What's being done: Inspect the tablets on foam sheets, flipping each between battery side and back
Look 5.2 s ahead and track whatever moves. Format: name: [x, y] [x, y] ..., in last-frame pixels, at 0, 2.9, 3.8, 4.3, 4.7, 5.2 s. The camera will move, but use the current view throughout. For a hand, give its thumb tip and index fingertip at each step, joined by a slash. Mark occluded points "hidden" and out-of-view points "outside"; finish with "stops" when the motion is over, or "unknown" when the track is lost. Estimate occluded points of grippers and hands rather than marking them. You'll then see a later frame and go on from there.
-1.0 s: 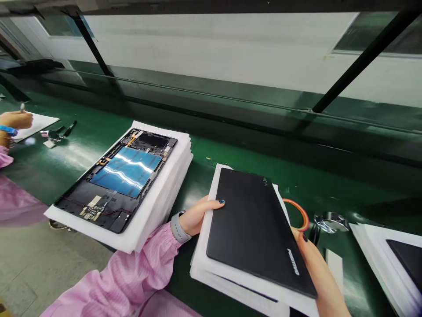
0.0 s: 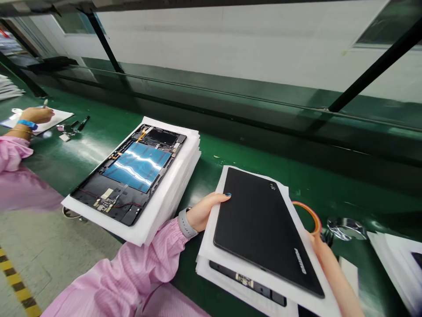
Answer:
black tablet shell with blue inner panel: [260, 225] [261, 237] [251, 250] [249, 254] [249, 238] [266, 220]
white foam sheet: [251, 269] [293, 174] [292, 207] [291, 209] [275, 174] [229, 249]
left hand: [233, 198]/[241, 201] [234, 218]/[239, 202] [232, 227]/[241, 213] [233, 230]/[241, 217] [234, 205]/[239, 203] [237, 198]/[241, 200]
right hand: [300, 235]/[283, 224] [335, 270]/[309, 240] [320, 260]/[305, 235] [313, 244]/[301, 242] [326, 240]/[327, 237] [331, 264]/[302, 228]

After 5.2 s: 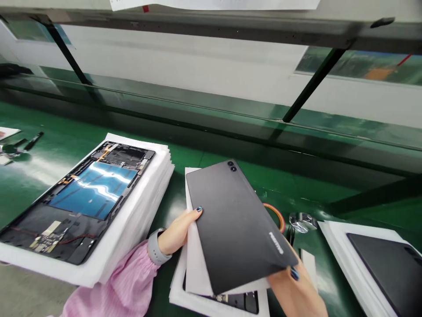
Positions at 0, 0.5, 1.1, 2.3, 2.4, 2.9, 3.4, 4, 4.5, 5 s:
black tablet shell with blue inner panel: [232, 226] [248, 215] [217, 223] [219, 224] [221, 227] [228, 235] [228, 235] [231, 242] stops
white foam sheet: [198, 264] [217, 241] [187, 259] [182, 243] [182, 245] [183, 253] [183, 251] [274, 237] [285, 240] [285, 238]
left hand: [204, 209]/[211, 211] [197, 207]/[222, 212] [202, 210]/[214, 216] [194, 202]/[213, 205] [195, 202]/[214, 206] [200, 206]/[219, 211] [200, 205]/[218, 210] [201, 210]/[221, 216] stops
right hand: [284, 258]/[264, 229] [246, 269]/[235, 256] [240, 270]/[226, 265] [255, 256]/[251, 244] [267, 243]/[259, 234] [262, 238]/[258, 234] [265, 233]/[264, 215] [266, 242]/[261, 229] [268, 254]/[265, 236] [268, 254]/[265, 235]

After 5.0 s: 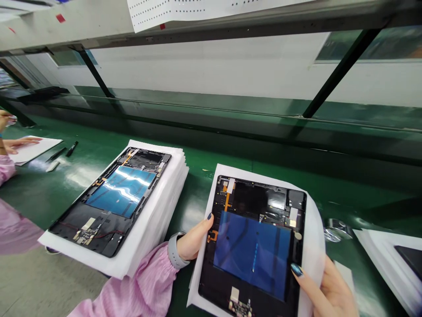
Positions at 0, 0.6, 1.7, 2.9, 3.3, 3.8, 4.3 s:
black tablet shell with blue inner panel: [253, 249] [250, 251] [251, 257] [257, 264] [257, 260] [255, 257] [250, 250]
white foam sheet: [314, 247] [311, 254] [306, 253] [310, 257] [310, 253] [307, 251] [297, 240]
left hand: [216, 213]/[241, 217] [218, 212]/[237, 218] [221, 206]/[231, 210] [218, 222]/[220, 195] [216, 216]/[217, 194] [218, 214]/[214, 193] [219, 211]/[214, 193]
right hand: [294, 263]/[289, 242] [292, 257]/[288, 235] [289, 257]/[287, 239] [297, 257]/[290, 233] [296, 256]/[291, 235] [295, 253]/[290, 233] [287, 241]/[283, 227]

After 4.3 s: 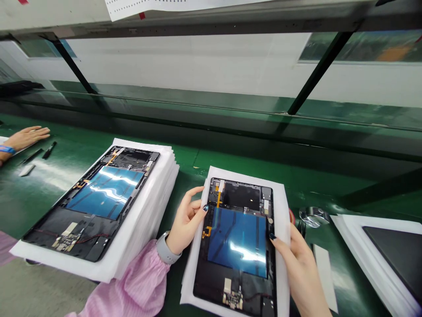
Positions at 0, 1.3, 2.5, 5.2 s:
black tablet shell with blue inner panel: [239, 242] [233, 239] [238, 283] [238, 283]
white foam sheet: [282, 229] [269, 248] [226, 307] [226, 307]
black tablet shell with blue inner panel: [399, 262] [399, 262] outside [259, 206]
white foam sheet: [361, 245] [361, 245] outside [286, 205]
right hand: [272, 231]/[269, 218] [310, 224]/[320, 212] outside [270, 239]/[252, 204]

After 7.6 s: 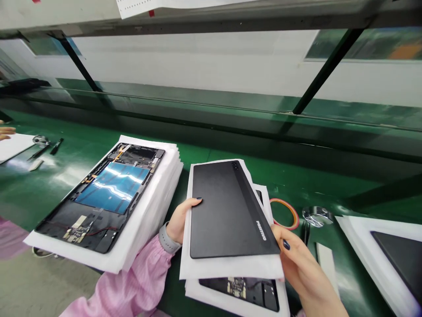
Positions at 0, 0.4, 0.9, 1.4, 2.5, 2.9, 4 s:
black tablet shell with blue inner panel: [228, 210] [228, 207] [224, 204] [223, 205] [223, 201] [222, 202] [232, 215]
white foam sheet: [231, 267] [234, 261] [225, 258] [225, 256] [229, 251] [230, 250] [243, 271]
left hand: [203, 201]/[214, 203] [202, 201]/[212, 204] [197, 199]/[210, 201] [195, 198]/[209, 199] [195, 198]/[208, 200] [195, 198]/[208, 200] [208, 204]/[213, 202]

